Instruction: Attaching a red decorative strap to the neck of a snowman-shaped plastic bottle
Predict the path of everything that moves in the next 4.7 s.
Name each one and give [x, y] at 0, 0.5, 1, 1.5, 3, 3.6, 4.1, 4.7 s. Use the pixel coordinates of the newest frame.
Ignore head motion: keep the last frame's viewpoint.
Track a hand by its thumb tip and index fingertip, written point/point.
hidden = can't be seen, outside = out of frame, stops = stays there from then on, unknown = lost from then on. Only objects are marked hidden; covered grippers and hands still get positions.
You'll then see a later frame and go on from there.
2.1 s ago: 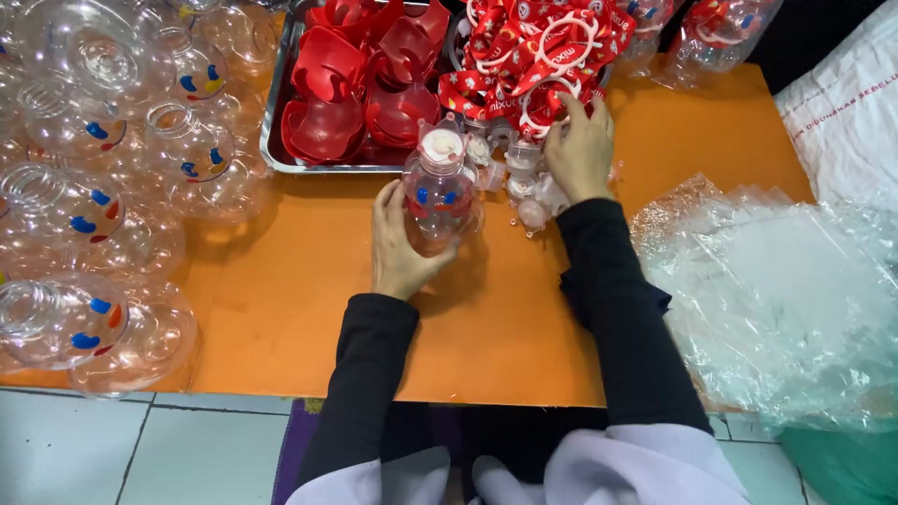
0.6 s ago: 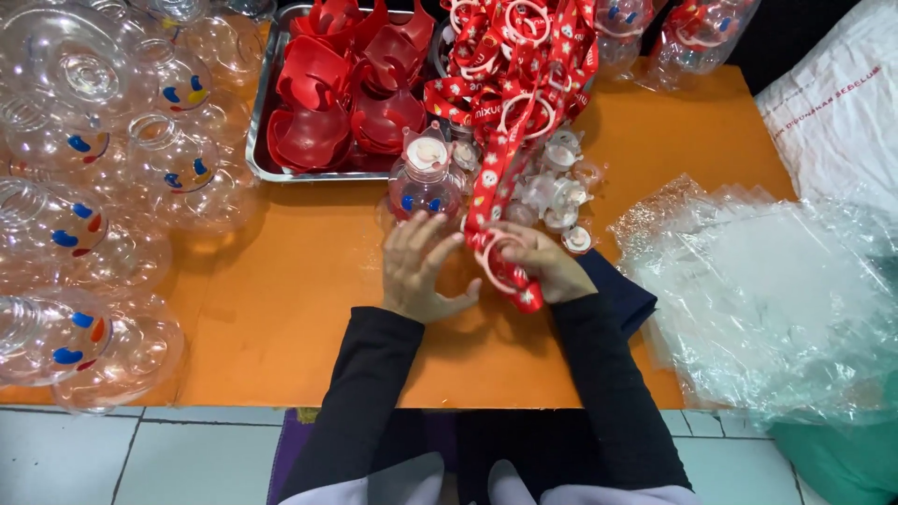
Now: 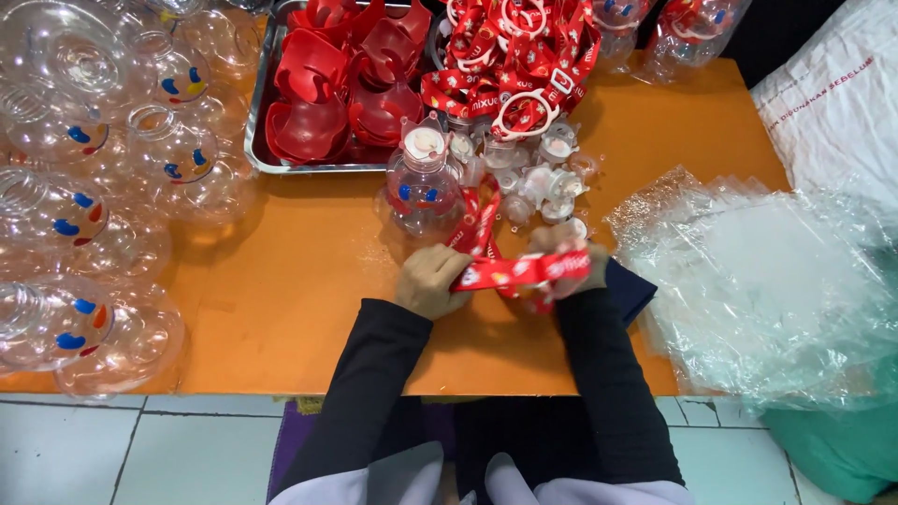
red printed strap with pink ring: [498, 260] [515, 256] [513, 246] [448, 251] [440, 272] [458, 247] [464, 249] [467, 254]
left hand: [479, 277]/[469, 262] [477, 267]/[460, 248] [419, 252]/[422, 236] [307, 246]/[301, 240] [328, 271]/[333, 249] [339, 264]/[322, 246] [329, 267]/[322, 242] [323, 281]/[318, 260]
right hand: [565, 249]/[549, 255] [611, 211]/[600, 208] [651, 205]/[635, 206] [587, 210]/[590, 216] [526, 260]/[531, 225] [591, 217]/[600, 223] [607, 219]/[598, 203] [608, 229]/[597, 218]

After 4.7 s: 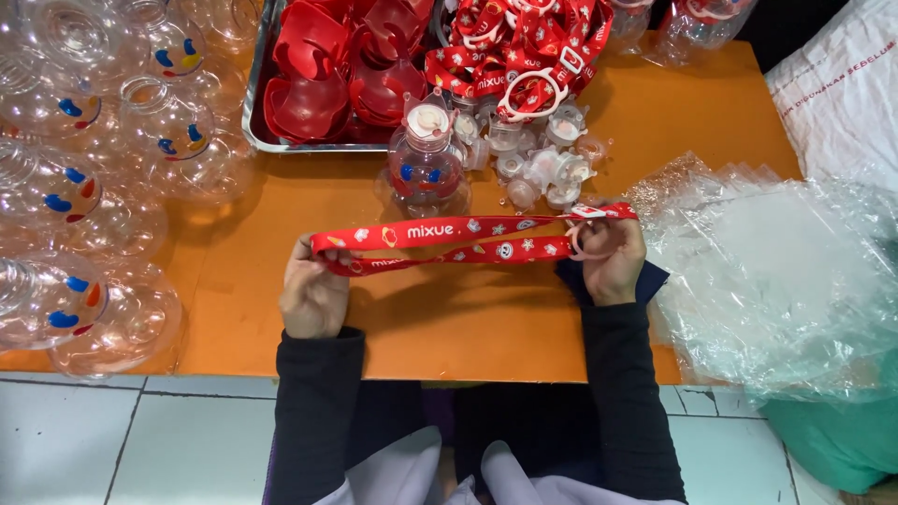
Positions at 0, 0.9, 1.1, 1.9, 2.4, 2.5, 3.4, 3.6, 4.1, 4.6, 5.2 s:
red printed strap with pink ring: [470, 240] [443, 245] [430, 246] [453, 251] [441, 256] [430, 253] [383, 268] [382, 267] [374, 270] [365, 271] [366, 278]
left hand: [323, 265]/[317, 244] [300, 253]/[294, 238] [289, 257]/[271, 241] [345, 277]/[338, 243] [407, 269]/[392, 251] [393, 270]/[375, 255] [461, 278]/[462, 251] [455, 276]/[458, 254] [457, 259]/[464, 257] [458, 271]/[457, 261] [461, 267]/[468, 283]
right hand: [614, 217]/[603, 206] [579, 238]/[580, 225] [562, 234]/[561, 215] [562, 229]/[565, 210] [548, 236]/[551, 210] [540, 238]/[543, 210] [479, 281]/[488, 256] [476, 278]/[486, 255] [460, 277]/[467, 249] [462, 283]/[464, 253] [478, 271]/[472, 250]

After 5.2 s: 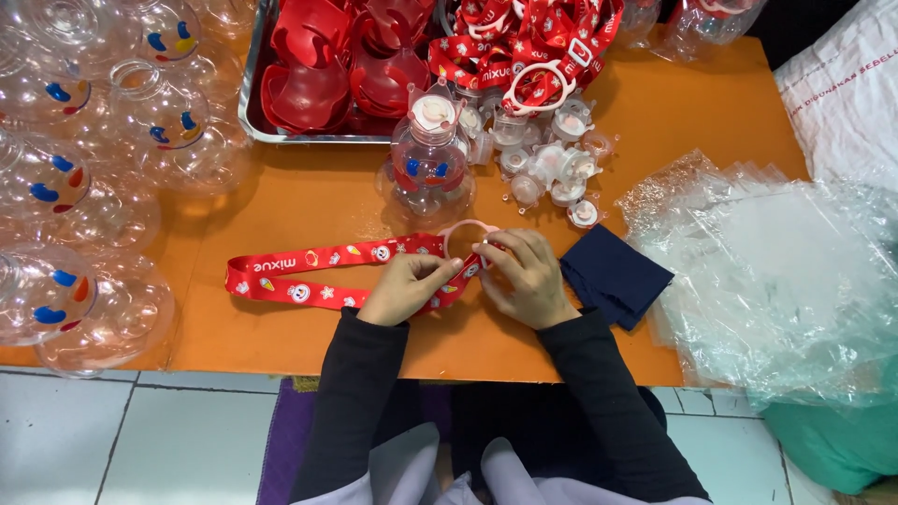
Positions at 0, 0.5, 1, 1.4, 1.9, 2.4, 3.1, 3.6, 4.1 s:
left hand: [462, 262]/[469, 279] [446, 265]/[453, 259] [447, 253]/[453, 258] [464, 261]/[451, 240] [460, 261]/[445, 240] [444, 248]/[445, 249] [428, 241]/[420, 243] [429, 238]/[421, 244] [448, 260]/[441, 260]
right hand: [480, 267]/[474, 245] [464, 282]/[467, 254] [469, 269]/[466, 239] [481, 265]/[487, 233] [475, 267]/[480, 232] [476, 264]/[479, 235] [488, 253]/[495, 223] [495, 248]/[503, 217] [503, 268]/[509, 241]

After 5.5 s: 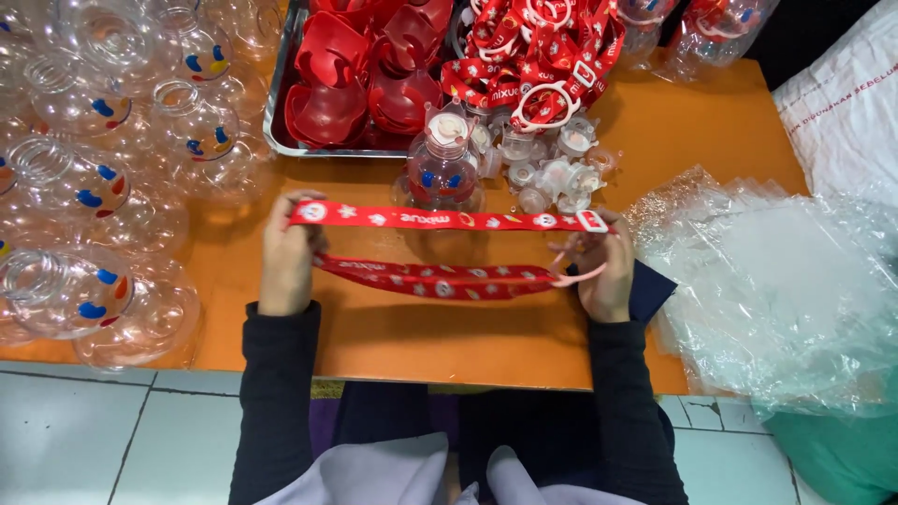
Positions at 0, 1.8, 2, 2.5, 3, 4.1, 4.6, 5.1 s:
clear snowman bottle with lid and red cape: [443, 174] [449, 220] [450, 220] [453, 227] stops
red printed strap with pink ring: [449, 250] [503, 134] [479, 181] [483, 182] [473, 199] [463, 207] [461, 223] [465, 233]
left hand: [310, 229]/[320, 202] [475, 250]/[436, 176] [478, 250]/[417, 170] [401, 118]/[402, 86] [439, 147]/[435, 120] [442, 201]/[422, 161] [440, 226]/[429, 209] [428, 176]/[418, 195]
right hand: [597, 234]/[594, 215] [480, 25]/outside [437, 112]/[440, 103] [434, 130]/[439, 122] [438, 182]/[434, 157] [483, 208]/[485, 165] [487, 227]/[491, 214] [500, 186]/[497, 206]

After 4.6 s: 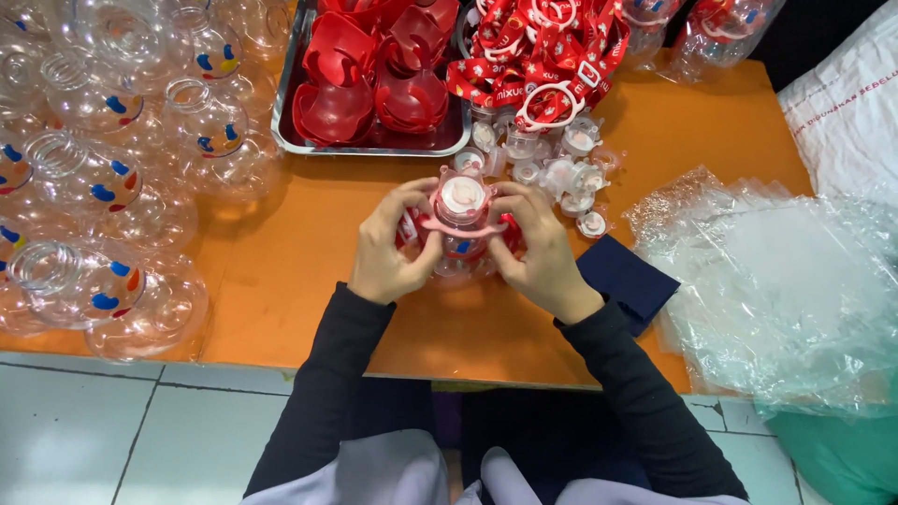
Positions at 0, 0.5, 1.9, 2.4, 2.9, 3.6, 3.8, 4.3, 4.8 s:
left hand: [442, 230]/[432, 213] [430, 181]/[421, 199] [423, 192]/[433, 220] [418, 203]/[432, 220] [422, 208]/[432, 235] [432, 202]/[432, 206] [441, 200]/[435, 201] [438, 194]/[433, 206] [437, 193]/[429, 213]
right hand: [488, 232]/[492, 219] [502, 191]/[499, 210] [491, 195]/[490, 203] [497, 197]/[491, 197] [496, 191]/[498, 205] [484, 194]/[479, 188] [481, 191]/[478, 190] [485, 195]/[481, 187] [497, 194]/[491, 189]

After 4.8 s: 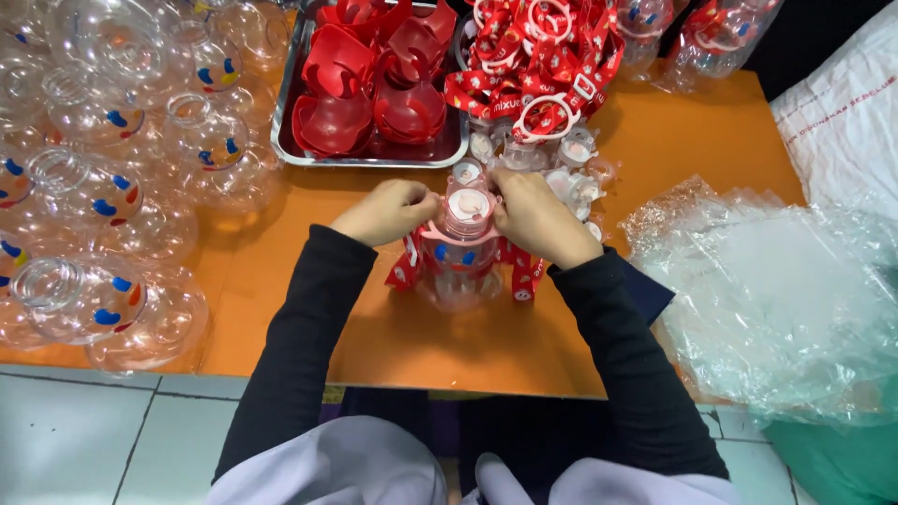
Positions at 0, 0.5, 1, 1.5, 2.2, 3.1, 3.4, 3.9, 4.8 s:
clear snowman bottle with lid and red cape: [462, 252] [468, 266] [470, 269] [469, 266] [469, 269] [472, 274] [487, 271] [474, 273] [470, 275]
red printed strap with pink ring: [464, 245] [470, 256] [477, 270] [475, 266] [477, 267] [491, 273] [502, 275] [495, 273] [494, 284]
left hand: [437, 202]/[428, 222] [445, 214]/[451, 213] [480, 309]/[464, 217] [487, 310]/[460, 218] [486, 305]/[463, 227] [492, 309]/[470, 228] [503, 314]/[487, 231] [491, 314]/[448, 257] [487, 311]/[436, 277]
right hand: [496, 204]/[490, 199] [501, 219]/[489, 215] [491, 212]/[485, 205] [508, 250]/[503, 240] [513, 262]/[506, 256] [517, 285]/[511, 266] [525, 290]/[535, 275] [490, 308]/[512, 292] [481, 310]/[494, 329]

